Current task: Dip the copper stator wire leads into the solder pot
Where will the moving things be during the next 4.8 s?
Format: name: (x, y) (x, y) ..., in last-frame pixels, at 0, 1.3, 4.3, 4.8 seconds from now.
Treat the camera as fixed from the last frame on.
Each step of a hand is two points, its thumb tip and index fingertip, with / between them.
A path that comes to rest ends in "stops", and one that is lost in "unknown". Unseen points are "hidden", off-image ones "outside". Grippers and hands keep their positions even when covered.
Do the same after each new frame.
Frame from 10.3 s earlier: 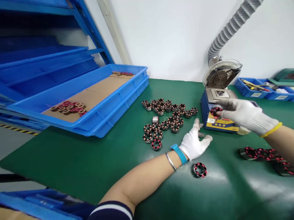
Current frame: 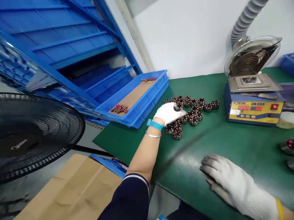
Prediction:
red-wound stator: (177, 134) (220, 140) (236, 138) (240, 137)
left hand: (186, 116)/(178, 116) (234, 147)/(225, 127) (231, 139)/(228, 139) (228, 139)/(228, 142)
right hand: (213, 174)/(201, 166) (236, 146)/(232, 141) (237, 140)/(241, 132) (240, 140)/(243, 132)

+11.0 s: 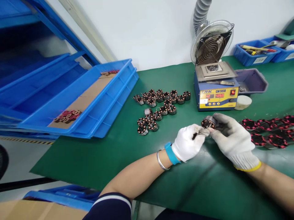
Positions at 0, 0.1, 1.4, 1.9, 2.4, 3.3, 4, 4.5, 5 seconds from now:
copper-wound stator: (208, 123) (210, 122) (214, 56) (214, 54) (189, 109) (217, 57) (214, 63) (214, 64) (224, 123)
copper-wound stator: (172, 110) (172, 110) (172, 110) (172, 110) (172, 110) (172, 110) (183, 113) (191, 115) (194, 120)
left hand: (205, 133)/(203, 136) (198, 131)/(198, 133) (205, 126)/(203, 126) (203, 122)/(199, 116) (195, 120)/(184, 104) (196, 123)/(187, 108) (198, 120)/(192, 107) (195, 120)/(187, 106) (200, 124)/(193, 118)
right hand: (208, 128)/(212, 116) (209, 126)/(214, 114) (214, 57)/(231, 59) (211, 57)/(226, 52) (189, 107)/(192, 109) (215, 58)/(223, 54) (210, 61)/(222, 61) (209, 62)/(222, 62) (220, 119)/(217, 115)

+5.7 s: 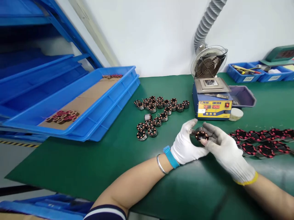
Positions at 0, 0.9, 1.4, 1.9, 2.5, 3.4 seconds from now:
copper-wound stator: (201, 136) (200, 140) (207, 132) (209, 131) (209, 128) (210, 131)
left hand: (208, 147)/(196, 120) (204, 144)/(204, 125) (204, 141)/(204, 146) (205, 135)/(198, 134) (210, 144)/(203, 141) (205, 133)/(200, 141)
right hand: (199, 138)/(200, 123) (202, 140)/(203, 127) (208, 135)/(211, 123) (211, 130)/(209, 123) (214, 129)/(209, 123) (208, 134)/(213, 122)

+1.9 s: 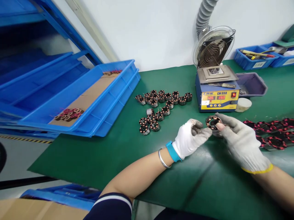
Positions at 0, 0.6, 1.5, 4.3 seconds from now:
copper-wound stator: (214, 123) (214, 120) (214, 123) (226, 61)
left hand: (209, 128)/(202, 126) (214, 137)/(207, 134) (209, 126)/(204, 134) (215, 130)/(197, 110)
right hand: (216, 122)/(214, 115) (219, 121)/(214, 116) (213, 127)/(218, 113) (223, 61)/(234, 57)

